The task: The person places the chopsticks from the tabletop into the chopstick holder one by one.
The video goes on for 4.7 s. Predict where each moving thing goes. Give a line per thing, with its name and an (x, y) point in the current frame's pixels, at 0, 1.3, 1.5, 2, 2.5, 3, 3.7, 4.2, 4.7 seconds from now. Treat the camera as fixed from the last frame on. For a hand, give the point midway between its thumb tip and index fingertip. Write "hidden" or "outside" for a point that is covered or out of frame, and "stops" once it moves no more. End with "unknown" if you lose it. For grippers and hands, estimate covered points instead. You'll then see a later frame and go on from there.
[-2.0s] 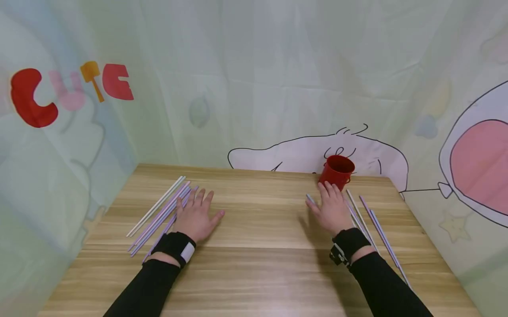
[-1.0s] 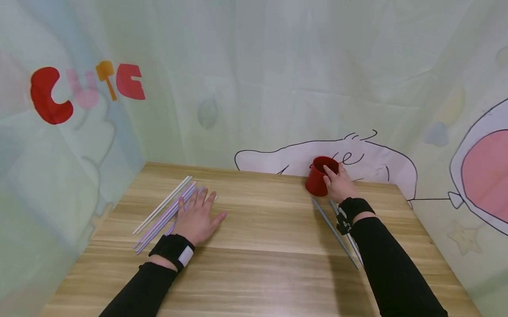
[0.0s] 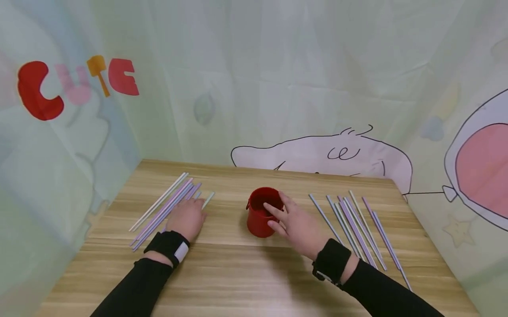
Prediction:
small red bucket holder: (264, 212) (260, 223) stops
pale green chopstick: (206, 203) (199, 201) (194, 212) (197, 177) (216, 164) (234, 180) (246, 198) stops
left hand: (196, 206) (190, 193) (189, 185) (181, 161) (198, 148) (220, 163) (234, 186) (235, 191) (203, 198)

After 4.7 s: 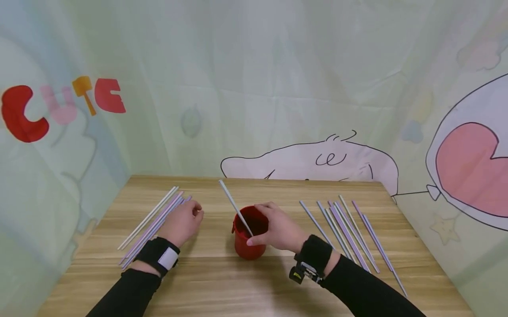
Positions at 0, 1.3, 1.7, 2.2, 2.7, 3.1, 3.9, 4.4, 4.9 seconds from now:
light blue chopstick: hidden (188, 218) (188, 219) (183, 217) (188, 181) (201, 178) (224, 198) (233, 206) (236, 209)
left hand: (193, 210) (175, 220) (179, 214) (173, 191) (167, 165) (179, 161) (204, 181) (216, 191) (222, 198)

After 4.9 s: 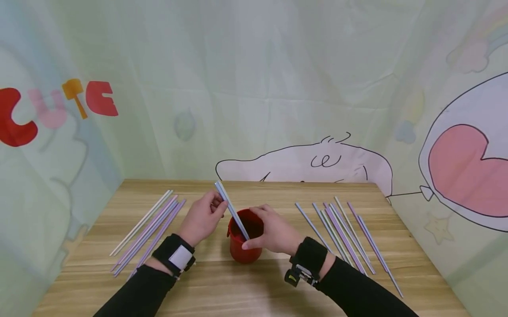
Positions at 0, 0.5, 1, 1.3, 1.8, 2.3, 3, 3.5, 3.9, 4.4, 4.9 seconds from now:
purple chopstick: (158, 239) (158, 239) (158, 239) (158, 239) (158, 239) (181, 225) (188, 227) (181, 214) (182, 186) (200, 182) (217, 197)
left hand: (217, 201) (206, 207) (166, 216) (165, 220) (165, 221) (173, 227) (181, 216) (172, 190) (166, 169) (182, 166) (200, 179)

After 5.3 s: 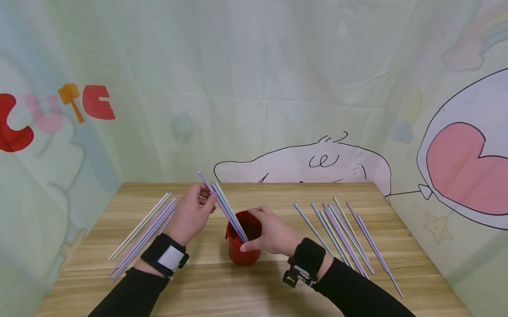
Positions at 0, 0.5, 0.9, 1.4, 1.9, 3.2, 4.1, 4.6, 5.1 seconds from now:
purple chopstick: (146, 242) (146, 242) (146, 242) (146, 242) (146, 242) (176, 219) (168, 236) (177, 196) (188, 185)
left hand: (206, 192) (213, 202) (215, 206) (206, 210) (171, 216) (164, 224) (170, 206) (163, 177) (168, 168)

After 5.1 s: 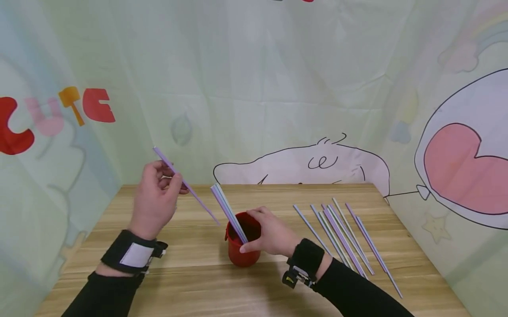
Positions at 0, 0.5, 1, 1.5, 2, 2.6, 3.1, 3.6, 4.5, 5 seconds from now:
purple chopstick: (187, 187) (207, 195) (218, 207) (223, 213) stops
purple chopstick: hidden hidden (143, 245) (143, 245) (143, 245) (143, 245) (143, 245) (143, 245) (175, 229) (182, 235)
left hand: (168, 170) (189, 177) (200, 190) (208, 200) (212, 205) (205, 208) (165, 218) (154, 226) (165, 229) (172, 230)

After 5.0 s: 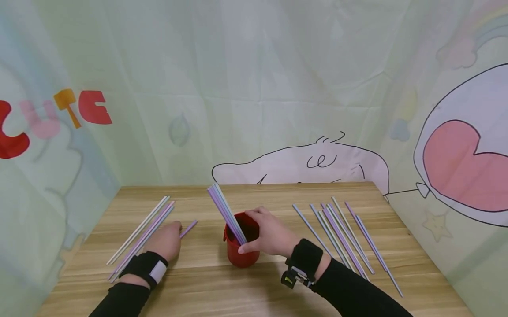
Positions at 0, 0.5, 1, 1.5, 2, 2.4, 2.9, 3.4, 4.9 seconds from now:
purple chopstick: (180, 237) (175, 223) (176, 206) (178, 187) (200, 195) (212, 205) (220, 213) stops
left hand: (171, 231) (172, 212) (163, 186) (161, 173) (182, 178) (194, 188) (205, 201) (211, 204) (151, 226)

